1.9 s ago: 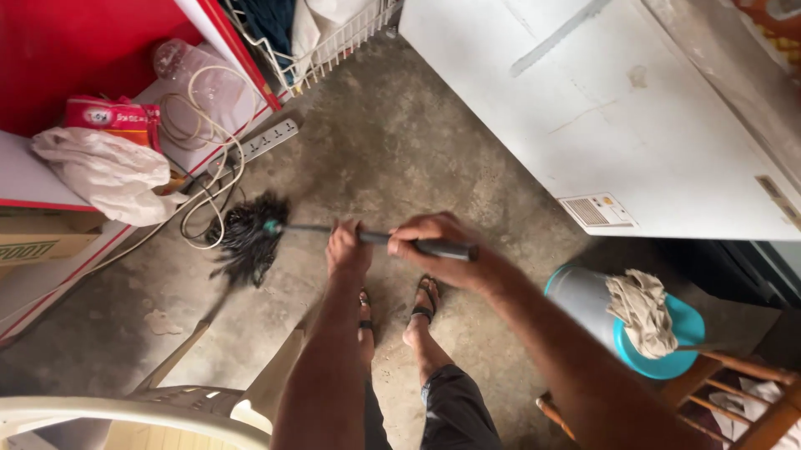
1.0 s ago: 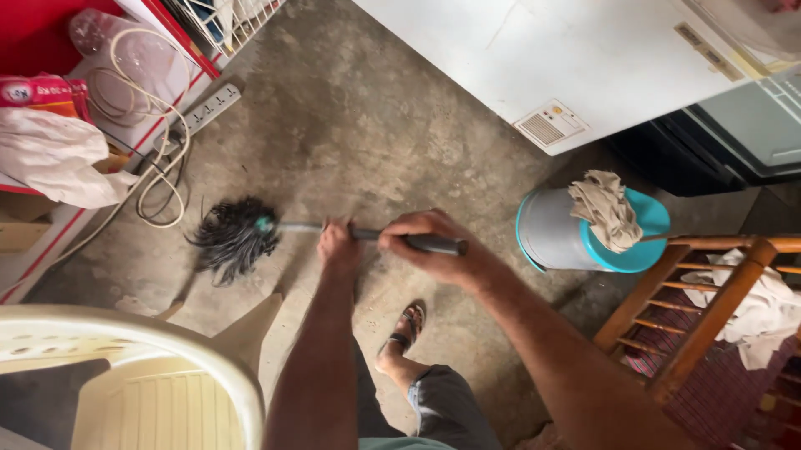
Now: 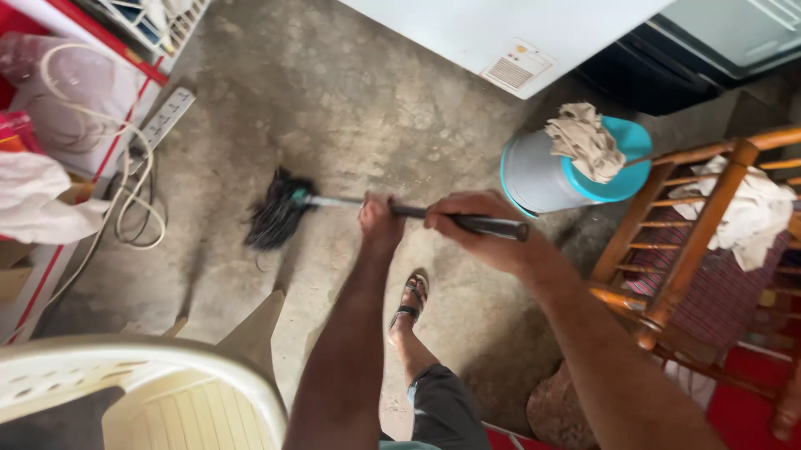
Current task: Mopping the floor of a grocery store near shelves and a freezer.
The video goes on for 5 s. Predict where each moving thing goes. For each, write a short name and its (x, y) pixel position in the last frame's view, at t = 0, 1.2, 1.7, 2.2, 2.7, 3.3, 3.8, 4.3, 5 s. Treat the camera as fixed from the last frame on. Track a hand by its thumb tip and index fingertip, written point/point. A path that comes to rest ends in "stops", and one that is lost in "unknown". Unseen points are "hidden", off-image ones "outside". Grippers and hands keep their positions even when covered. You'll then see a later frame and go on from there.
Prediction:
string mop with grey handle: (344, 201) (431, 208) (376, 272) (427, 237) (443, 259) (486, 303) (490, 308) (454, 288) (424, 274)
left hand: (396, 201)/(390, 198) (477, 219)/(471, 218) (426, 259)/(424, 261) (467, 247)/(458, 239) (477, 266)/(472, 256) (487, 311)/(483, 298) (480, 322)/(480, 298) (450, 306)/(454, 284) (397, 282)/(398, 270)
right hand: (429, 225)/(425, 224) (521, 238)/(515, 245) (473, 259)/(464, 267) (498, 275)/(498, 267) (480, 288)/(477, 272) (556, 386)/(552, 385) (550, 405)/(544, 403) (484, 366)/(487, 370) (422, 326)/(422, 338)

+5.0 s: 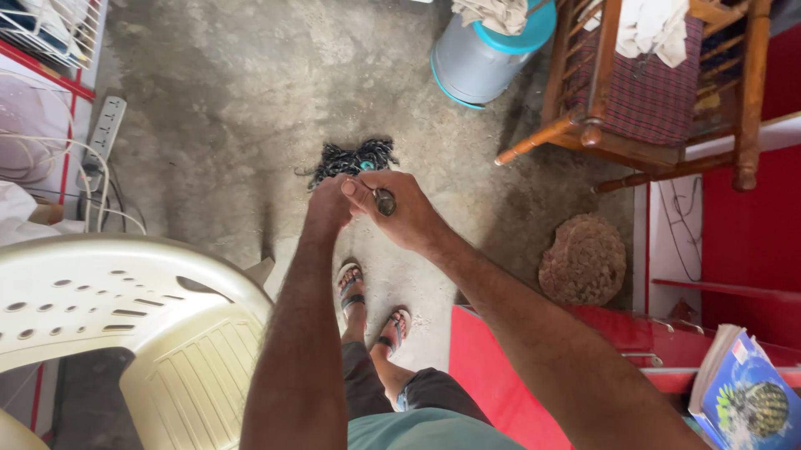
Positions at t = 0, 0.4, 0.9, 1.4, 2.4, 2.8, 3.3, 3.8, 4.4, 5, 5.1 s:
string mop with grey handle: (364, 169) (357, 169) (316, 176) (314, 165) (275, 94) (296, 65) outside outside outside stops
cream plastic armchair: (163, 331) (163, 331) (143, 344) (140, 343) (177, 213) (201, 203) (197, 147) (185, 9) outside outside outside
left hand: (358, 197)/(357, 188) (341, 196)/(338, 189) (259, 243)/(249, 240) (226, 265)/(210, 243) (275, 142)/(262, 115) (330, 160)/(289, 164) (329, 121)/(293, 120) outside outside (316, 46)/(285, 21) (318, 31)/(287, 11)
right hand: (344, 187)/(361, 208) (290, 206)/(313, 213) (255, 222)/(285, 220) (237, 214)/(278, 207) (232, 88)/(274, 111) (267, 22)/(302, 58) outside/(297, 15) outside outside outside outside

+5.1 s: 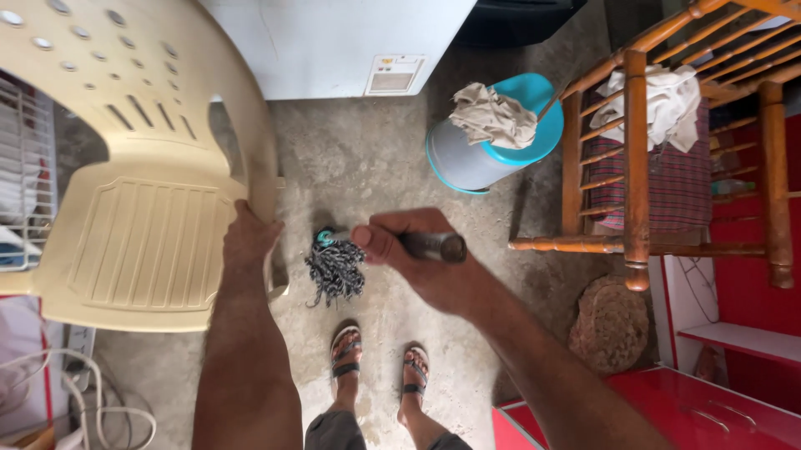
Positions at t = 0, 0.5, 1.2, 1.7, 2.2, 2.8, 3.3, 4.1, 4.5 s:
string mop with grey handle: (344, 236) (353, 257) (411, 276) (403, 361) outside outside outside outside outside
cream plastic armchair: (150, 181) (156, 144) (170, 120) stops
left hand: (281, 223)/(244, 205) (308, 224)/(270, 190) (377, 247)/(368, 239) (447, 327)/(443, 305) (478, 408)/(473, 397) (412, 447)/(406, 442) outside outside outside
right hand: (353, 238)/(371, 266) (346, 230)/(362, 262) (385, 282)/(380, 304) (509, 445)/outside outside outside outside outside outside

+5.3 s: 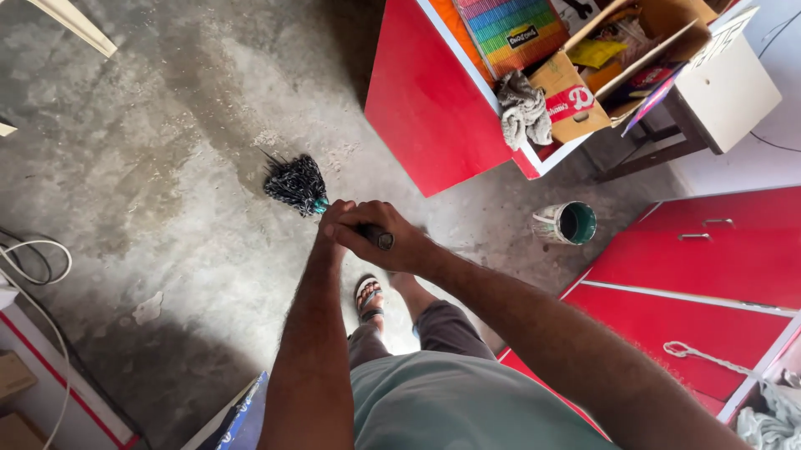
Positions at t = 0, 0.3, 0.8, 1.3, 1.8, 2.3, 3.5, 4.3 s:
string mop with grey handle: (320, 206) (355, 221) (479, 263) (657, 292) outside outside outside outside
left hand: (362, 219)/(360, 213) (402, 252)/(399, 242) (514, 254)/(511, 237) (655, 275)/(644, 253) outside/(770, 277) outside outside outside
right hand: (336, 234)/(333, 232) (381, 253)/(376, 252) (521, 298)/(517, 294) (741, 267)/(727, 289) outside outside outside outside

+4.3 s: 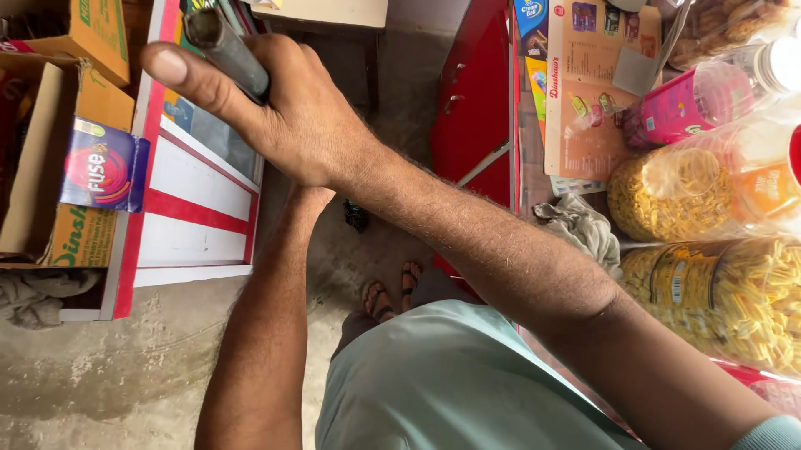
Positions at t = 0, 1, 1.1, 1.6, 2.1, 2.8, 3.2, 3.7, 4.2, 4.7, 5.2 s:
string mop with grey handle: (242, 67) (238, 81) (235, 81) (241, 80) (236, 70) (278, 193) (269, 177) (311, 143) (332, 146) (334, 188) (343, 103)
left hand: (348, 133)/(345, 124) (316, 133)/(324, 126) (322, 137)/(326, 126) (331, 135)/(326, 120) (333, 136)/(324, 122) (302, 110)/(289, 86) (292, 90)/(286, 78) (357, 146)/(346, 130) (360, 158)/(351, 154) (369, 183)/(365, 183) (350, 121)/(370, 122)
right hand: (188, 85)/(219, 100) (191, 94)/(225, 127) (195, 95)/(221, 126) (188, 90)/(230, 123) (167, 78)/(213, 105) outside outside (251, 161)/(286, 172) (294, 153)/(312, 166) (308, 180)/(324, 194) (307, 109)/(332, 136)

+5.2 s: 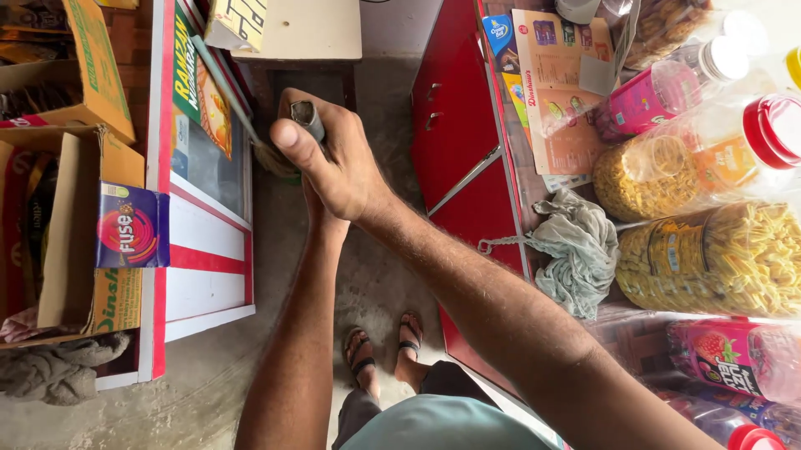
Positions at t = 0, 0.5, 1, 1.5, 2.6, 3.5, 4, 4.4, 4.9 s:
string mop with grey handle: (309, 121) (288, 191) (289, 132) hidden (307, 198) (396, 136) (367, 188) (353, 188) (356, 203)
left hand: (317, 139)/(337, 137) (330, 189)/(331, 186) (304, 155)/(327, 151) (317, 172)/(333, 173) (334, 193)/(337, 191) (419, 150)/(395, 176) (399, 164)/(376, 194) (386, 178)/(374, 198) (383, 174)/(369, 207)
right hand: (277, 132)/(304, 155) (271, 199)/(285, 205) (260, 106)/(249, 128) (283, 162)/(296, 190) (271, 185)/(297, 212) unknown

